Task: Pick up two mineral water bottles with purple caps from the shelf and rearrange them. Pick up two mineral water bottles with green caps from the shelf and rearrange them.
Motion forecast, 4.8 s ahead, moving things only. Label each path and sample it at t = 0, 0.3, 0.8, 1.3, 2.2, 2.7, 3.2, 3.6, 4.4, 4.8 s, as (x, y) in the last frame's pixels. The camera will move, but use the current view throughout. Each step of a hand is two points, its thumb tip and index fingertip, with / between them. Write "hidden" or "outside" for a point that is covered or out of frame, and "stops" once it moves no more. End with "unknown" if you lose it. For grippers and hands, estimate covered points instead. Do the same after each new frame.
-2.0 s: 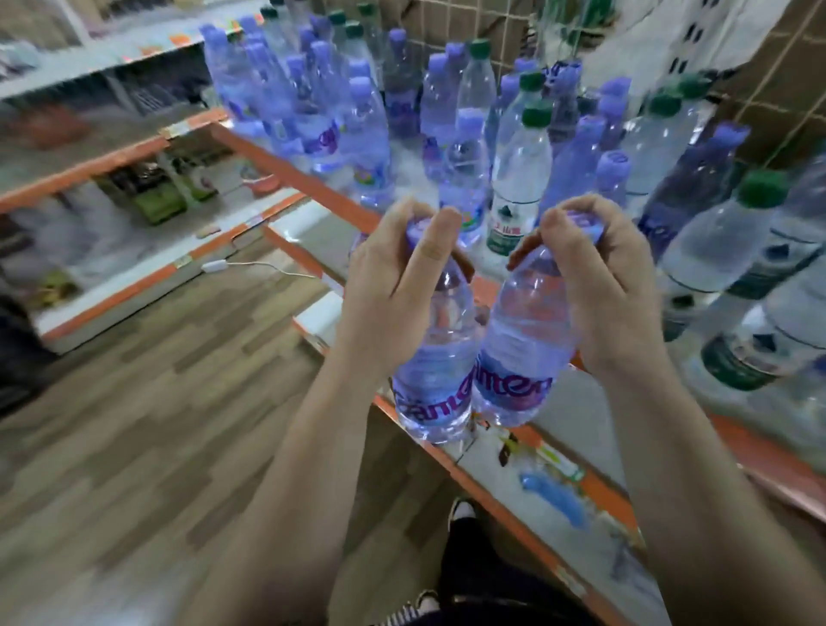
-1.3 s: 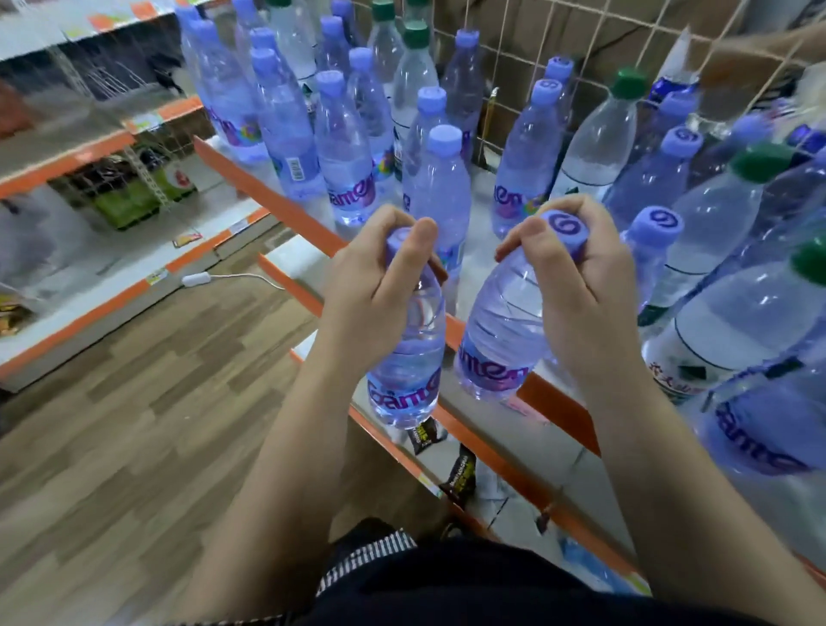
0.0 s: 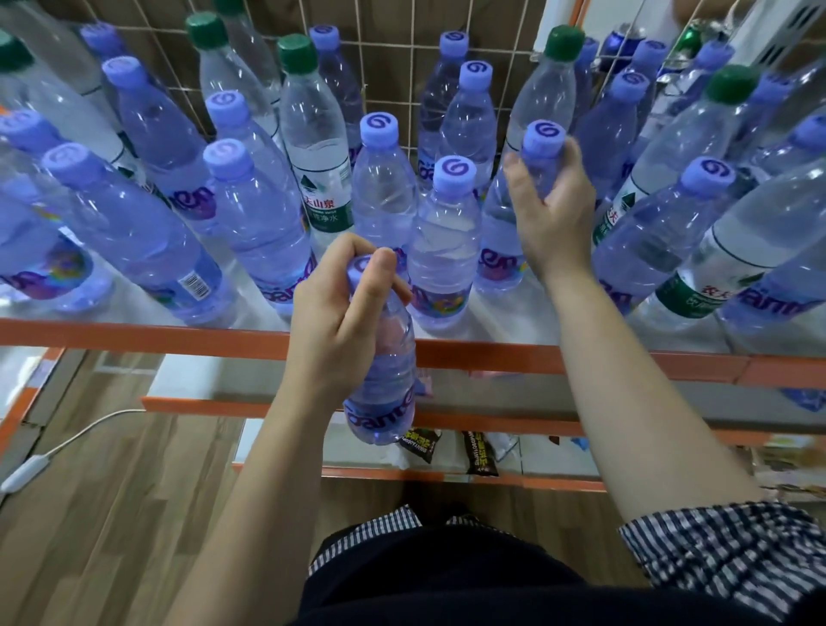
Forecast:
purple-capped water bottle: (381, 359) (363, 333) (354, 265) (366, 258) (352, 257) (352, 257) (352, 257) (352, 257) hidden hidden
green-capped water bottle: (235, 88) (235, 88) (235, 88) (235, 88) (235, 88) (214, 109) (231, 100) outside outside (182, 422)
green-capped water bottle: (314, 142) (314, 142) (314, 142) (314, 142) (314, 142) (303, 126) (289, 100) outside (126, 162) (321, 448)
left hand: (385, 245)/(384, 280) (354, 209)/(358, 247) (348, 127)/(347, 170) (353, 152)/(355, 179) outside/(171, 20) (217, 24)/(216, 1) (241, 40)/(226, 47) outside outside (183, 282)/(232, 298)
right hand: (513, 154)/(528, 152) (521, 276)/(539, 251) (499, 351)/(497, 334) (501, 356)/(497, 337) (295, 76)/(286, 68) (275, 83)/(331, 68) (267, 56)/(305, 62) outside outside (315, 315)/(322, 313)

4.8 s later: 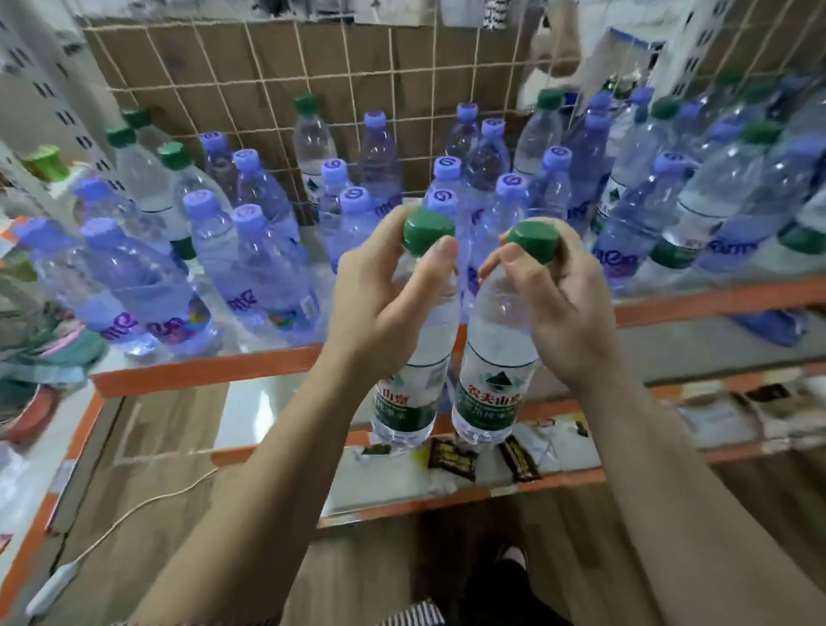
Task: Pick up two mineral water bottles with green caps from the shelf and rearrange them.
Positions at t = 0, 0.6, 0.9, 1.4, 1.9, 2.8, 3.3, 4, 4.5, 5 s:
green-capped water bottle: (416, 336) outside outside outside outside outside outside outside outside outside
green-capped water bottle: (502, 338) outside outside outside outside outside outside stops
left hand: (446, 227)/(442, 249) outside outside outside outside outside outside outside outside outside
right hand: (504, 242)/(501, 245) outside outside outside outside outside outside outside outside outside

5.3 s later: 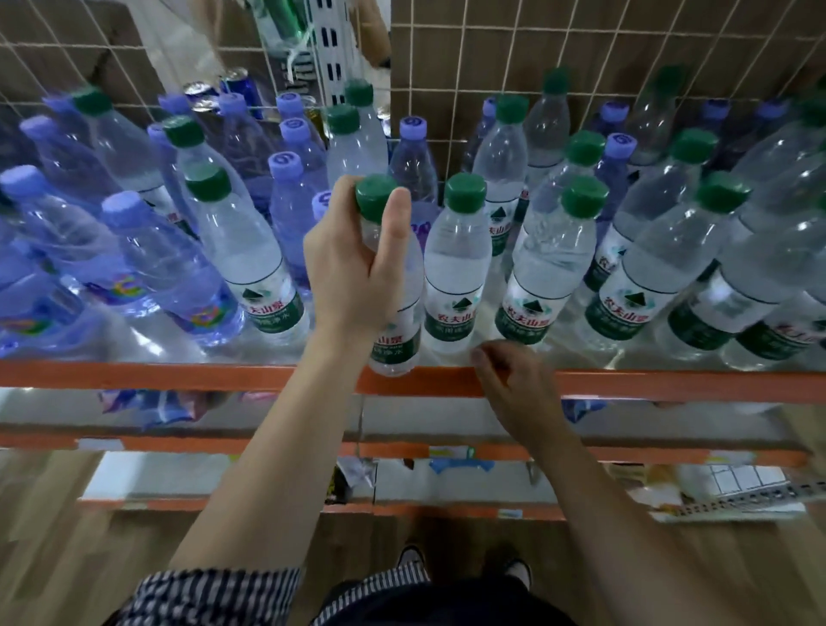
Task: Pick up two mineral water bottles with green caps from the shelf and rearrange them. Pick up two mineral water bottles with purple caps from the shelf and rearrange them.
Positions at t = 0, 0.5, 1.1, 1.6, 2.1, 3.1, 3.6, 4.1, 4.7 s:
green-capped water bottle: (391, 281) (410, 273) (392, 277) stops
purple-capped water bottle: (703, 129) (703, 129) (703, 129) (703, 129) (703, 129) (693, 164) (811, 35) outside outside
purple-capped water bottle: (751, 136) (751, 136) (751, 136) (751, 136) (750, 136) (748, 137) outside outside outside
left hand: (390, 188)/(391, 211) (418, 186)/(414, 208) (419, 174)/(416, 171) (696, 61)/(677, 88) outside/(789, 35) (716, 137)/(686, 113) outside outside outside
right hand: (477, 347)/(474, 358) (479, 351)/(475, 359) (503, 323)/(496, 323) (788, 144)/(763, 147) outside (752, 126)/(747, 126) outside outside outside

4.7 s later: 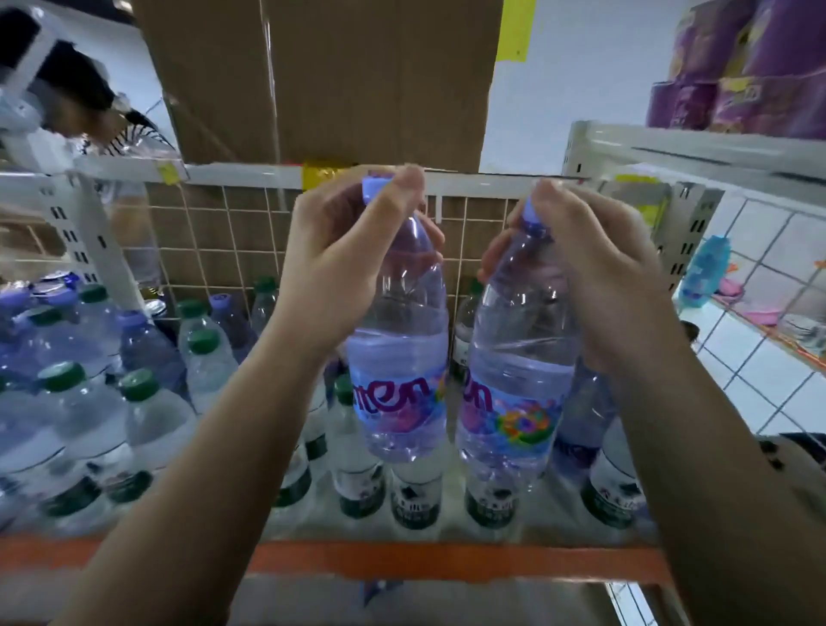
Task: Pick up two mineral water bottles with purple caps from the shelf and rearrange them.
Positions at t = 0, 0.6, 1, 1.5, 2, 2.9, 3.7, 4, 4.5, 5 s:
purple-capped water bottle: (398, 329) outside outside outside outside outside outside outside outside outside
purple-capped water bottle: (519, 348) (260, 572) outside outside outside outside outside stops
left hand: (413, 171)/(428, 212) (115, 477)/(131, 507) outside outside outside outside outside outside outside outside
right hand: (531, 182)/(503, 230) (211, 455)/(211, 480) outside outside outside outside outside outside outside outside

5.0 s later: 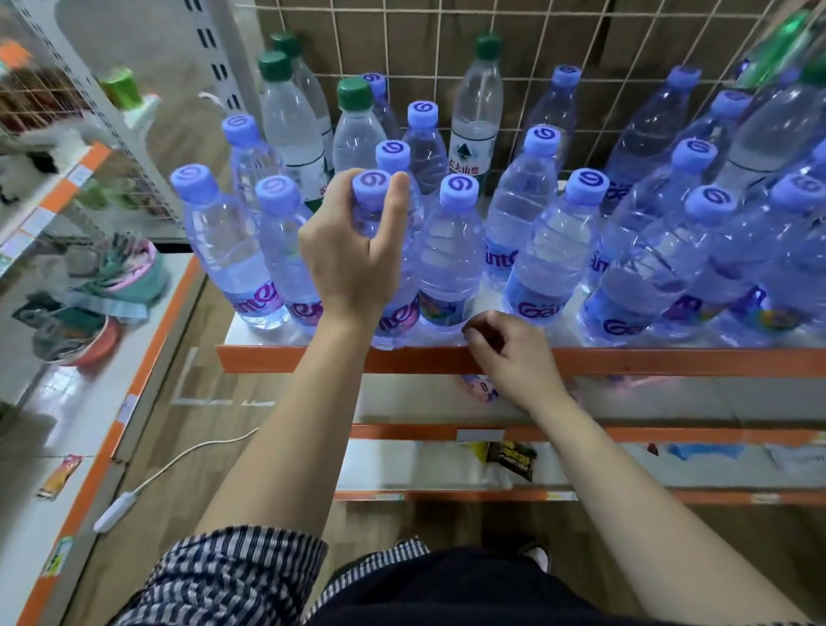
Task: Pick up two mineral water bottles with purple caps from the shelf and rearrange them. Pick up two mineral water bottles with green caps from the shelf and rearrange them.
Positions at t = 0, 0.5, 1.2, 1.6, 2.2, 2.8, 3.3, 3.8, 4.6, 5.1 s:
green-capped water bottle: (293, 127) (293, 127) (293, 127) (293, 127) (277, 126) outside outside (377, 252) outside outside
green-capped water bottle: (359, 139) (359, 139) (359, 139) (359, 139) (343, 150) outside outside (486, 218) outside outside
left hand: (387, 172)/(382, 197) (391, 188)/(372, 184) (365, 120)/(356, 121) (273, 62)/(275, 63) (298, 87)/(264, 93) outside outside outside outside outside
right hand: (470, 330)/(466, 334) (473, 314)/(469, 316) (446, 138)/(433, 137) (338, 103)/(355, 75) (327, 112)/(354, 115) outside outside outside outside outside

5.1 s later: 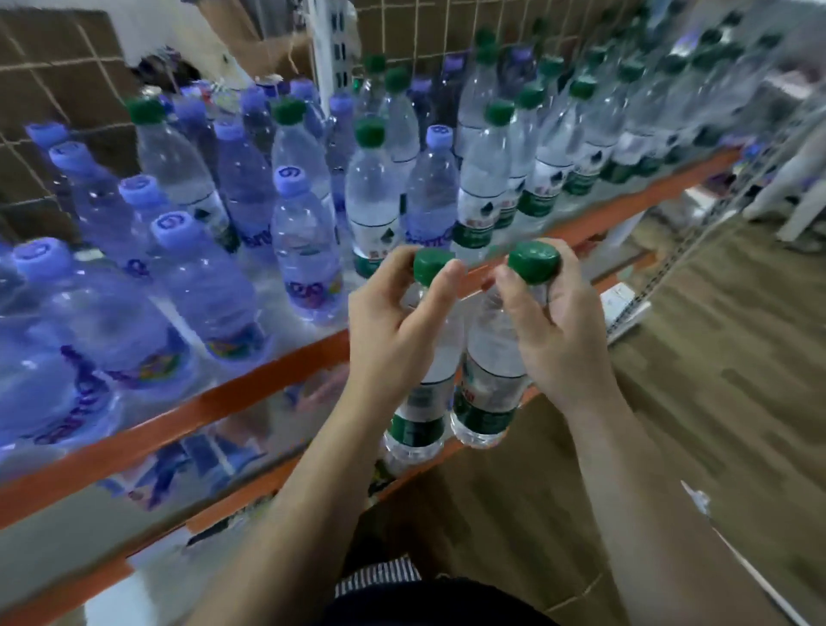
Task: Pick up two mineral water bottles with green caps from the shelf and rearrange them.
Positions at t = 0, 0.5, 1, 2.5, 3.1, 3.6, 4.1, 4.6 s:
green-capped water bottle: (423, 361) (572, 217) (659, 167) (802, 100) (810, 89) (808, 64) (773, 75) (794, 67)
green-capped water bottle: (501, 351) (630, 202) (711, 151) outside outside outside stops
left hand: (451, 260)/(452, 277) (606, 152)/(603, 164) (696, 114)/(690, 121) (798, 65)/(768, 84) (791, 59)/(770, 75) (787, 32)/(758, 51) (747, 49)/(734, 55) (783, 2)/(770, 6)
right hand: (499, 268)/(501, 270) (640, 155)/(635, 165) (717, 119)/(712, 124) (784, 39)/(784, 42) (782, 43)/(770, 44) (753, 128)/(743, 127) (729, 147)/(725, 147) (825, 25)/(815, 30)

